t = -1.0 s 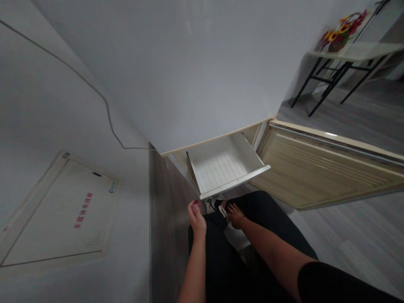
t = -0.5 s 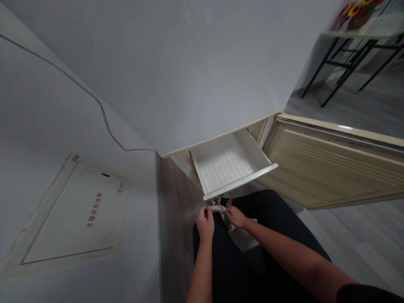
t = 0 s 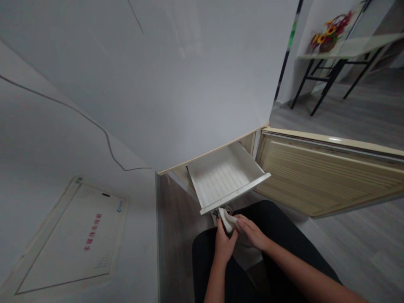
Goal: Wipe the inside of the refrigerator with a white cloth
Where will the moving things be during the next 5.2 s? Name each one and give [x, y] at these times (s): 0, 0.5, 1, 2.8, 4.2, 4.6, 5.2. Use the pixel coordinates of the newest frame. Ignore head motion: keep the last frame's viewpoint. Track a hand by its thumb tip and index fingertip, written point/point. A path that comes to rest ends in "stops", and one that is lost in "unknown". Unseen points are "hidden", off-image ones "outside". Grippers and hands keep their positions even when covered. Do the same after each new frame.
white cloth: [227, 221] [226, 221] [228, 221] hidden hidden hidden [255, 186]
left hand: [236, 228]/[226, 214] [218, 224]/[220, 225] [235, 222]/[228, 216] [224, 206]/[215, 196] [224, 207]/[214, 198] [220, 217]/[218, 200] [242, 199]/[238, 183]
right hand: [237, 221]/[229, 223] [246, 209]/[241, 221] [239, 219]/[234, 218] unknown

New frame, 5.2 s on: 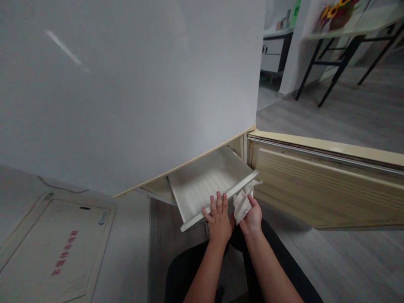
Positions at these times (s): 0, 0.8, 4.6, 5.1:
white cloth: [243, 201] [229, 191] hidden hidden
white plastic fridge drawer: [210, 185] [201, 167] stops
white plastic fridge drawer: hidden [208, 182] [215, 198] [215, 196]
left hand: [229, 215]/[224, 197] [204, 180]/[200, 165] [227, 213]/[230, 218] [209, 214]/[205, 211]
right hand: [245, 196]/[242, 191] [235, 192]/[229, 187] unknown

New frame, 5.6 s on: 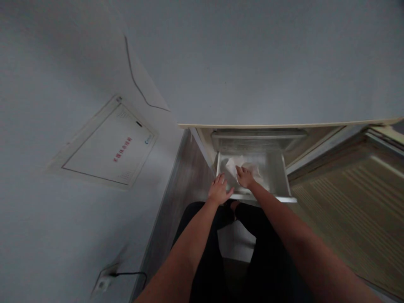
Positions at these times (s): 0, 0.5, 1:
white cloth: [243, 171] [231, 169] [254, 170]
right hand: [239, 176]/[236, 174] [226, 172]/[225, 158] [248, 174]/[259, 161]

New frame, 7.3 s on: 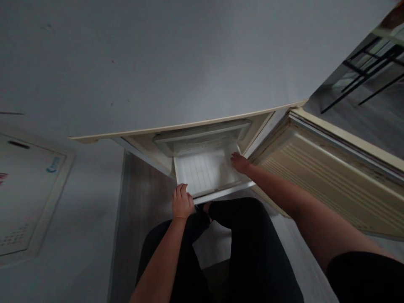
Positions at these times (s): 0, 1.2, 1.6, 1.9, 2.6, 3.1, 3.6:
white cloth: [232, 160] [200, 198] [239, 167] [238, 157] [240, 167] [224, 192] [195, 200]
left hand: [187, 194]/[187, 185] [188, 193]/[188, 184] [191, 192]/[191, 185] [190, 193]/[191, 186] [190, 193]/[192, 186] [184, 192]/[178, 189] [165, 190]/[163, 190]
right hand: [234, 165]/[233, 167] [192, 200]/[190, 201] [242, 167]/[237, 165] [239, 169]/[234, 163] [246, 176]/[239, 167] [213, 203]/[206, 189] [171, 208]/[162, 198]

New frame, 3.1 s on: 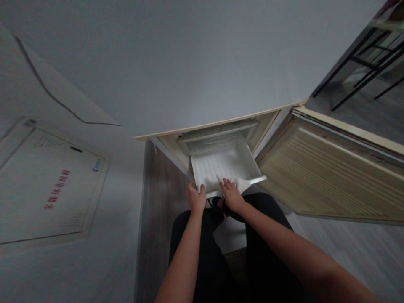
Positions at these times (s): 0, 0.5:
white cloth: [236, 185] [210, 192]
left hand: [200, 185]/[195, 182] [184, 183]/[182, 183]
right hand: [227, 195]/[220, 183] [190, 199]/[182, 191]

